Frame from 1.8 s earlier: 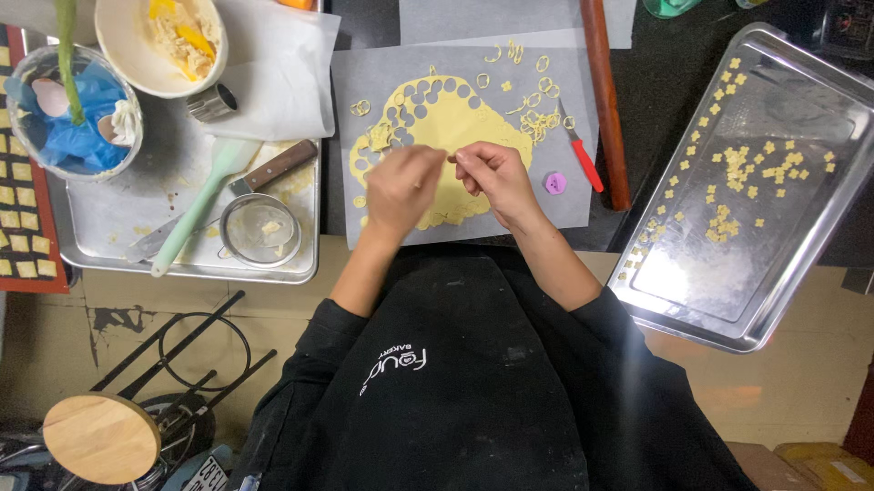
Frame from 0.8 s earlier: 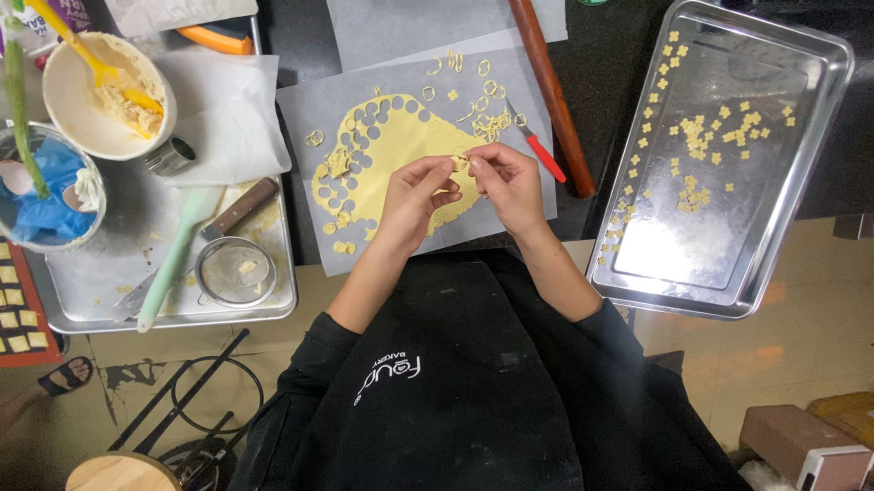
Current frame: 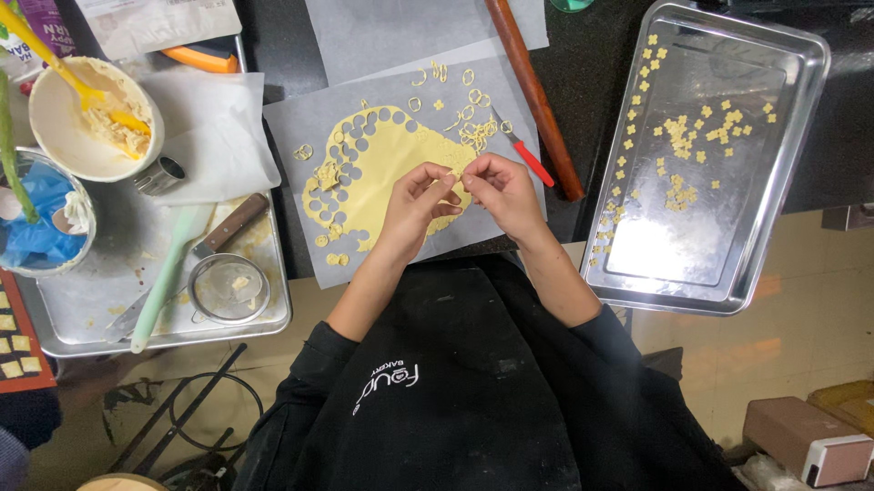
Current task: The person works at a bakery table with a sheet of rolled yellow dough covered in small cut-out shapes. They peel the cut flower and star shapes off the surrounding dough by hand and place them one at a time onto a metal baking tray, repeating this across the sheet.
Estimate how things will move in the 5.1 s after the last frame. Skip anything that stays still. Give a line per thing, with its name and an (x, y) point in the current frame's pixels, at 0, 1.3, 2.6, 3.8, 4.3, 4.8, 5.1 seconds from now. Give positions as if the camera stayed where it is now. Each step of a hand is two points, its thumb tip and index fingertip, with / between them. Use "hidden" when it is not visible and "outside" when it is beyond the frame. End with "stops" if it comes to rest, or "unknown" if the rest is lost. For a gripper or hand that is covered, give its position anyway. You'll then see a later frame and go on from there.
small yellow dough flower: (456, 177) (580, 265) hidden hidden hidden hidden hidden
small yellow dough flower: hidden hidden (349, 225) (411, 193) (432, 180) (438, 182) (444, 177)
left hand: (448, 178)/(451, 182) (392, 138)/(392, 134) (346, 236)/(340, 230) (404, 198)/(402, 188) (428, 191)/(435, 186) (427, 184)/(435, 186) (438, 187)/(442, 186)
right hand: (463, 179)/(464, 181) (588, 271)/(589, 270) (355, 220)/(354, 214) (418, 193)/(417, 187) (438, 186)/(439, 183) (448, 183)/(450, 178) (450, 182)/(449, 179)

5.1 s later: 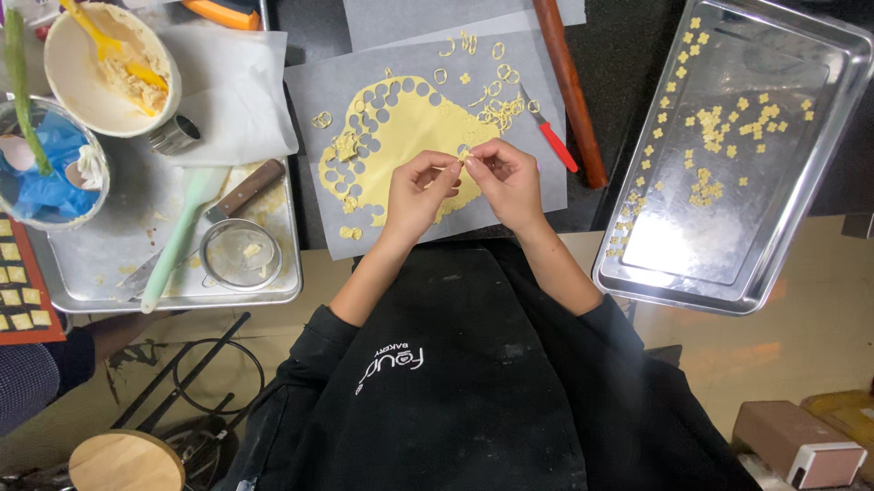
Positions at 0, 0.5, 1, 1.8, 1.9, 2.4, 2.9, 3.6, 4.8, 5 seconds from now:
small yellow dough flower: (463, 157) (481, 172) (612, 252) hidden hidden hidden hidden hidden hidden hidden
small yellow dough flower: (356, 233) (356, 233) (356, 233) (360, 234) (359, 229) (401, 188) (451, 169) (477, 171) (487, 179) (495, 170)
left hand: (456, 167)/(459, 166) (458, 154)/(463, 158) (357, 174)/(350, 175) (361, 242)/(355, 229) (363, 236)/(358, 228) (413, 191)/(407, 191) (443, 171)/(445, 174) (475, 182)/(475, 177) (483, 186)/(477, 191) (479, 178)/(479, 181)
right hand: (469, 162)/(468, 160) (486, 177)/(484, 177) (615, 257)/(619, 255) (611, 201)/(614, 201) (575, 186)/(577, 183) (415, 186)/(412, 182) (459, 164)/(459, 167) (480, 173)/(482, 169) (499, 170)/(493, 172) (503, 169)/(498, 172)

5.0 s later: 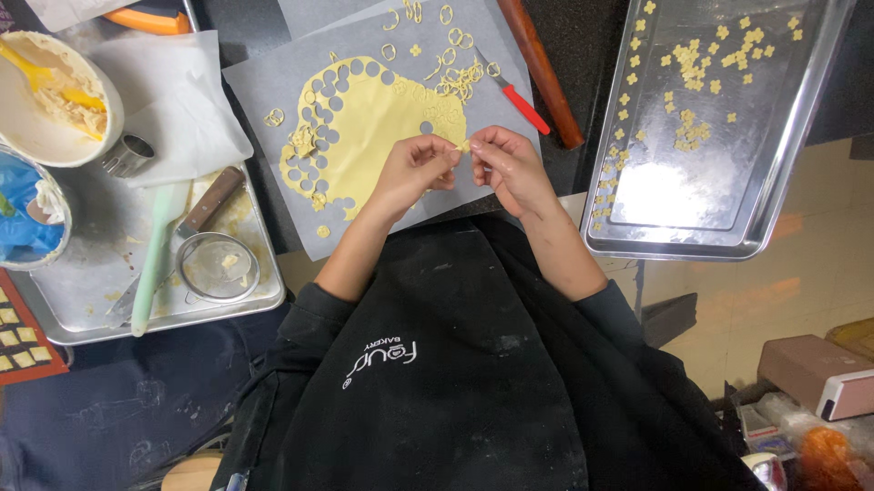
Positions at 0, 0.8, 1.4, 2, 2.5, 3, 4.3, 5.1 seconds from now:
small yellow dough flower: (463, 146) (499, 140) (506, 141) (500, 138) (625, 213) (607, 229) hidden hidden
small yellow dough flower: (322, 230) (322, 230) (322, 230) (322, 230) (318, 230) (314, 230) (384, 180) (438, 160)
left hand: (453, 155)/(455, 158) (452, 112)/(451, 110) (497, 150)/(498, 151) (493, 146)/(491, 148) (322, 208)/(316, 205) (316, 231)/(312, 228) (387, 183)/(383, 173) (435, 163)/(439, 162)
right hand: (476, 142)/(472, 146) (509, 141)/(502, 142) (514, 145)/(506, 145) (504, 145)/(499, 145) (625, 215)/(624, 213) (618, 230)/(625, 228) (408, 180)/(406, 177) (449, 152)/(449, 154)

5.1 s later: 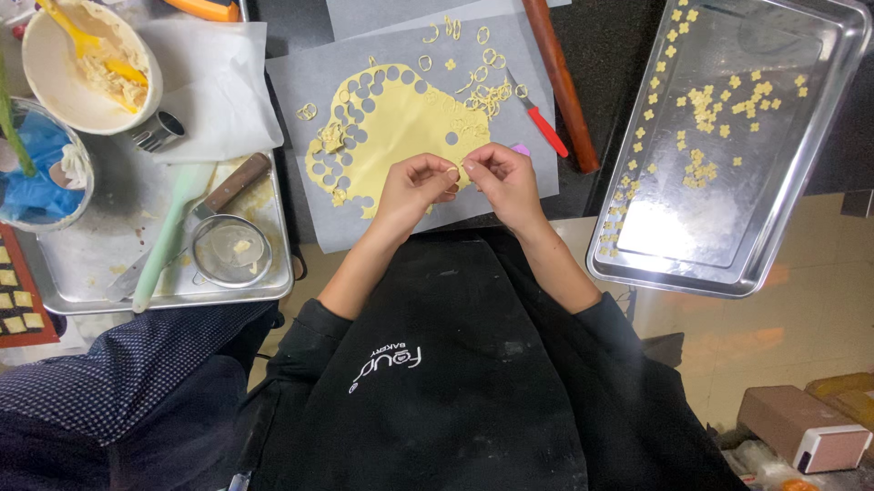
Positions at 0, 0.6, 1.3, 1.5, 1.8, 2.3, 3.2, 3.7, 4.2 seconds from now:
small yellow dough flower: (460, 168) (465, 155) (465, 153) (464, 156) (458, 161) (464, 161) (457, 153) (479, 177) (602, 255)
left hand: (452, 173)/(455, 173) (452, 157)/(453, 147) (455, 156)/(455, 156) (452, 156)/(453, 158) (446, 150)/(448, 151) (453, 157)/(457, 158) (450, 152)/(457, 156) (461, 184)/(463, 181) (410, 197)/(412, 196)
right hand: (467, 164)/(466, 166) (473, 158)/(474, 157) (472, 155)/(473, 155) (473, 155)/(475, 156) (465, 169)/(465, 168) (467, 165)/(470, 166) (509, 128)/(513, 128) (484, 186)/(484, 183) (606, 261)/(608, 261)

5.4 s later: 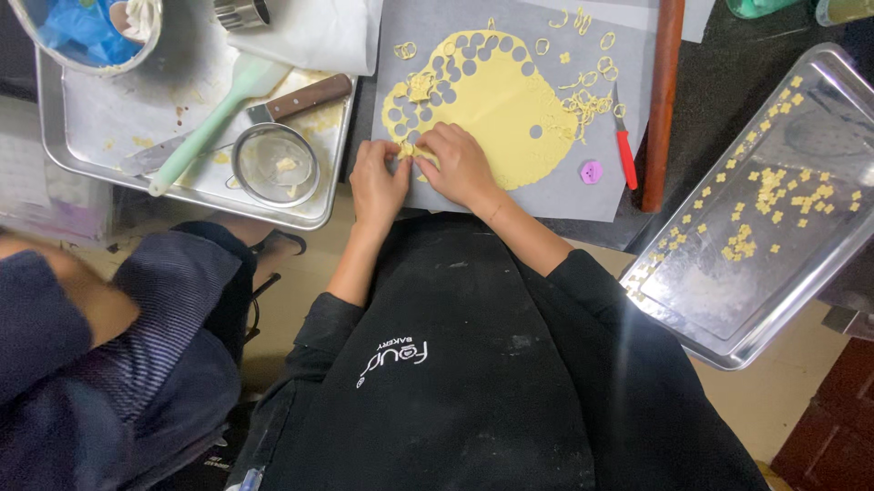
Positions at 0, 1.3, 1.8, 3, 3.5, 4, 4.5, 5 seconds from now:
small yellow dough flower: (407, 150) (449, 150) (403, 152) (513, 147) (529, 149) (513, 139) (510, 123) (520, 150)
left hand: (406, 159)/(395, 151) (450, 154)/(451, 145) (394, 163)/(390, 147) (510, 153)/(512, 151) (518, 147)/(519, 148) (509, 137)/(506, 146) (503, 123)/(508, 127) (513, 155)/(516, 156)
right hand: (418, 160)/(420, 147) (563, 146)/(564, 147) (434, 157)/(437, 148) (523, 152)/(526, 147) (548, 153)/(549, 154) (561, 151)/(559, 148) (586, 137)/(580, 135) (526, 152)/(526, 148)

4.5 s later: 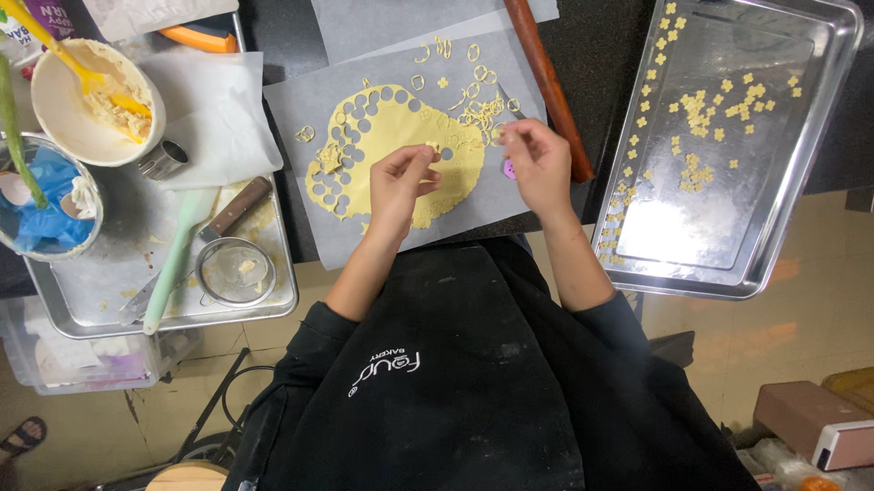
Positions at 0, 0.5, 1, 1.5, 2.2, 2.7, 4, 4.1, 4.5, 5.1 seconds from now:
small yellow dough flower: (434, 147) (457, 166) (609, 164) (647, 229) hidden hidden hidden hidden hidden hidden
small yellow dough flower: hidden hidden (330, 149) (309, 154) (355, 163) (370, 160) (433, 164) (450, 163) (560, 149) (631, 211)
left hand: (427, 151)/(436, 151) (453, 172)/(458, 171) (337, 161)/(323, 154) (312, 158)/(301, 158) (353, 170)/(354, 160) (367, 168)/(367, 158) (429, 166)/(433, 165) (442, 169)/(446, 166) (355, 140)/(344, 120) (326, 119)/(319, 121)
right hand: (505, 134)/(500, 133) (462, 166)/(461, 163) (617, 164)/(615, 162) (650, 228)/(650, 227) (520, 155)/(518, 152) (378, 165)/(375, 158) (474, 137)/(474, 135) (460, 158)/(458, 156) (569, 154)/(569, 152) (643, 210)/(644, 209)

